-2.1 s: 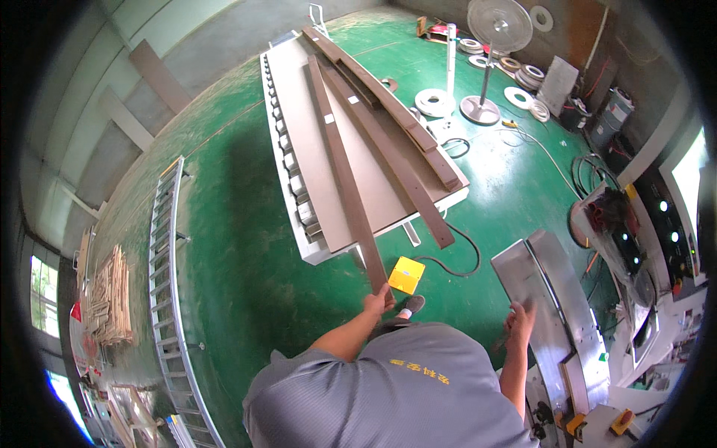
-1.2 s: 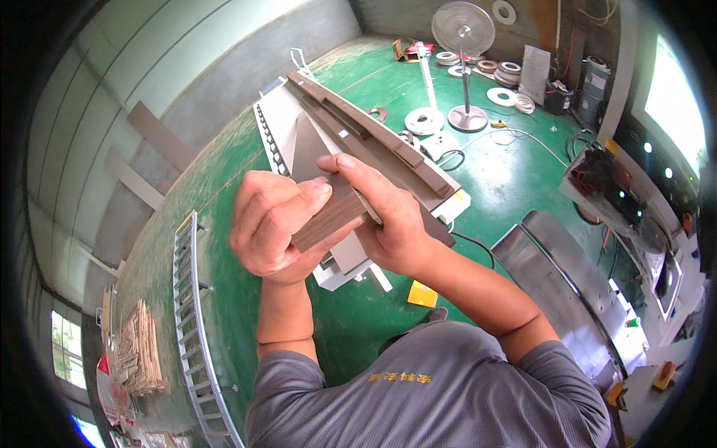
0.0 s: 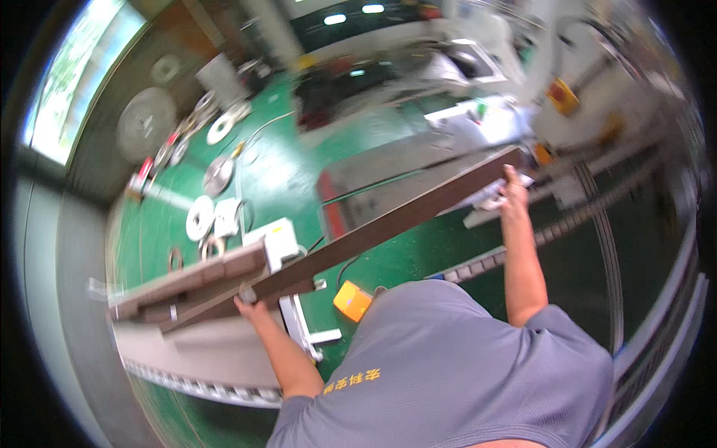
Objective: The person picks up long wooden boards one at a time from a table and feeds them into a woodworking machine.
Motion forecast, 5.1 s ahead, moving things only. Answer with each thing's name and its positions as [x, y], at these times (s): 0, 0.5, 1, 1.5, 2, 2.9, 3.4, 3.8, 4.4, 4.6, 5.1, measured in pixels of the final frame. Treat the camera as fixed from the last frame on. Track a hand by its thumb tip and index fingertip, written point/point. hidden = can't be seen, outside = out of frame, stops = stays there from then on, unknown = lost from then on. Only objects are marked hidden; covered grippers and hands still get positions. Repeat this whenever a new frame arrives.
long brown wooden board: [347, 244] [379, 206] [381, 195] [349, 205] [366, 200] [403, 187] [418, 181] [440, 175] [477, 161] [485, 163] hidden
long brown wooden board: [289, 288] [289, 288] [289, 288] [289, 288] [289, 288] [289, 288] [289, 288] [289, 288] [209, 367] [218, 375] [187, 436]
small metal scraper tool: [400, 263] [437, 234] [478, 195] [431, 241] [446, 216] [446, 218] [447, 224] [430, 226] [481, 190] [439, 218] [250, 330]
left hand: [233, 296]/[239, 286] [250, 249]/[257, 243] [283, 242]/[294, 243] [332, 213]/[343, 217] [276, 243]/[283, 244] [298, 234]/[305, 240] [328, 215]/[337, 221] [297, 261]/[273, 266] [322, 338]/[338, 340] [345, 339]/[358, 340] [230, 431]/[225, 440]
right hand: [507, 168]/[509, 171] [432, 191]/[463, 185] [474, 171]/[503, 167] [425, 203]/[453, 188] [447, 180]/[469, 175] [445, 186]/[473, 177] [443, 186]/[460, 176] [421, 188]/[420, 192] [479, 161]/[480, 162] [422, 184]/[425, 173] [267, 331]/[226, 327]

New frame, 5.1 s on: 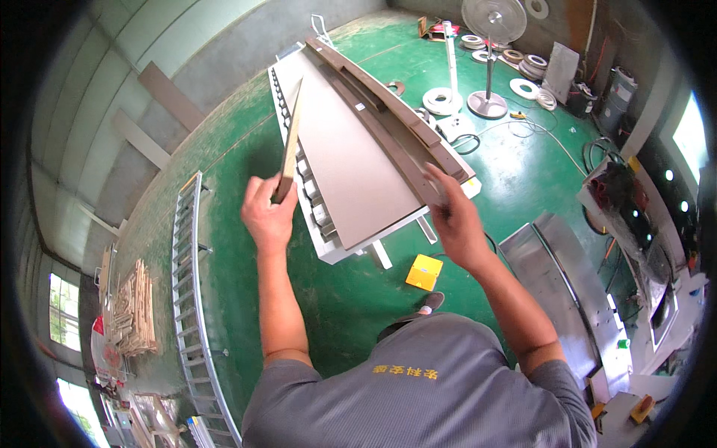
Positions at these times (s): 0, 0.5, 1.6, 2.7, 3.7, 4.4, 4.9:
long brown wooden board: [291, 146] [353, 149] [474, 203] [578, 288] [587, 293] [589, 298] [597, 309]
small metal scraper tool: [439, 196] [413, 197] hidden [541, 342] [528, 330] [544, 360] [525, 330]
left hand: [297, 190]/[286, 187] [391, 188]/[369, 184] [350, 151]/[360, 149] [483, 185]/[485, 194] [523, 238]/[521, 250] [512, 216]/[511, 227] [517, 230]/[516, 243]
right hand: [440, 212]/[435, 171] [387, 195]/[389, 143] [606, 371]/[622, 353] [569, 337]/[575, 364] [561, 319]/[570, 345] [572, 351]/[579, 369] [557, 313]/[566, 337]

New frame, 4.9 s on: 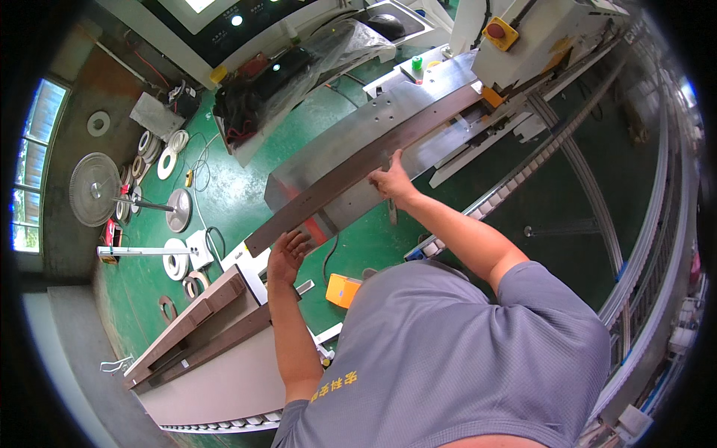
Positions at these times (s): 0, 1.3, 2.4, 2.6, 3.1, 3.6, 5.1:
long brown wooden board: [358, 166] [430, 118] hidden hidden hidden hidden hidden
long brown wooden board: [222, 343] [232, 333] [222, 430] [217, 421] [210, 392] [307, 277] [329, 186]
small metal scraper tool: [392, 209] [436, 150] outside outside [219, 403] hidden [436, 164]
left hand: [283, 234]/[297, 232] [296, 288]/[293, 289] outside outside outside [226, 343]/[227, 327] [243, 266]/[253, 265]
right hand: [372, 175]/[401, 153] [428, 117]/[425, 121] outside [239, 447]/outside [250, 426]/[182, 392] [484, 112]/[475, 101] [426, 131]/[453, 117]

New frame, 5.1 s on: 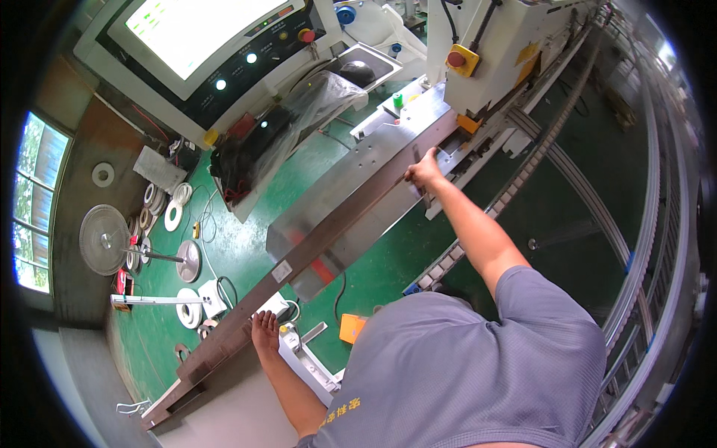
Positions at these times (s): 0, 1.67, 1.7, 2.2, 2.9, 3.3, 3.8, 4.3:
long brown wooden board: [325, 233] [338, 220] [340, 218] [352, 209] [383, 181] [409, 154] hidden hidden
small metal scraper tool: [425, 198] [410, 245] [402, 254] [410, 223] [393, 247] [425, 200] hidden hidden
left hand: [253, 314]/[263, 311] [276, 283]/[286, 284] [279, 280]/[289, 281] [286, 285]/[296, 286] [338, 234]/[346, 234] [276, 351]/[270, 358] [231, 382]/[225, 398] [210, 395]/[202, 408]
right hand: [410, 168]/[434, 149] [382, 215]/[395, 189] [373, 227]/[388, 198] [389, 197]/[402, 172] [369, 225]/[365, 213] [403, 173]/[401, 172] [411, 153]/[411, 161] [404, 151]/[406, 161]

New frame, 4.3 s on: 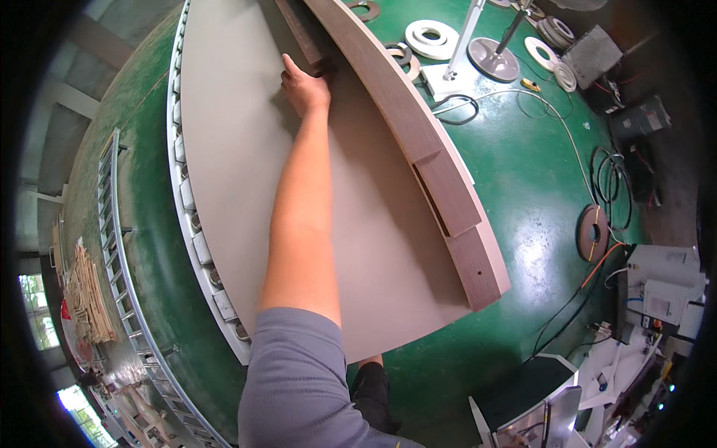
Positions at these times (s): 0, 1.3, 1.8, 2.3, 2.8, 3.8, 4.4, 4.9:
long narrow dark brown board: [303, 31] [375, 231] [388, 249] stops
shorter brown wooden board: hidden [272, 41] [303, 188] [266, 347] hidden hidden outside outside
small metal scraper tool: hidden outside [500, 443] [497, 441] outside hidden outside [477, 443]
left hand: [320, 74]/[290, 53] [375, 192]/[299, 183] [374, 272]/[335, 255] [341, 383]/[340, 373] unknown
right hand: [540, 445]/[533, 441] [530, 439]/[521, 440] [531, 435]/[529, 434] [526, 430]/[535, 422] unknown

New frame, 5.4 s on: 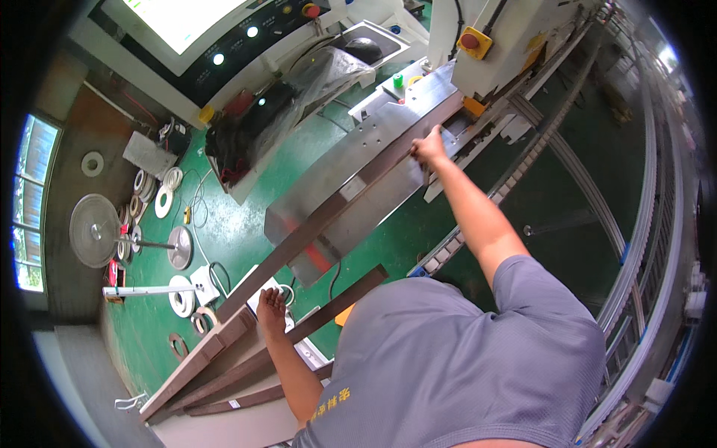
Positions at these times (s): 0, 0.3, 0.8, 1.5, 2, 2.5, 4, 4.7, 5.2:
shorter brown wooden board: [334, 206] [345, 196] [356, 188] [403, 147] [387, 232] [387, 232] hidden hidden hidden
shorter brown wooden board: [258, 398] [258, 398] [258, 398] [253, 400] outside outside [323, 225] [338, 202] [342, 199]
small metal scraper tool: [426, 174] [446, 121] [400, 223] [418, 172] [263, 376] outside [389, 231] [388, 212] [431, 169]
left hand: [262, 288]/[272, 286] [274, 260]/[287, 259] [277, 300]/[278, 296] [329, 370]/[328, 371] outside outside [242, 297]/[248, 293] [238, 312]/[246, 305] [248, 300]/[248, 289]
right hand: [416, 142]/[441, 126] [433, 131]/[454, 119] [376, 188]/[381, 177] [409, 142]/[408, 145] [276, 379]/[244, 380] outside [368, 196]/[396, 173] [380, 178]/[409, 156] [423, 138]/[446, 123]

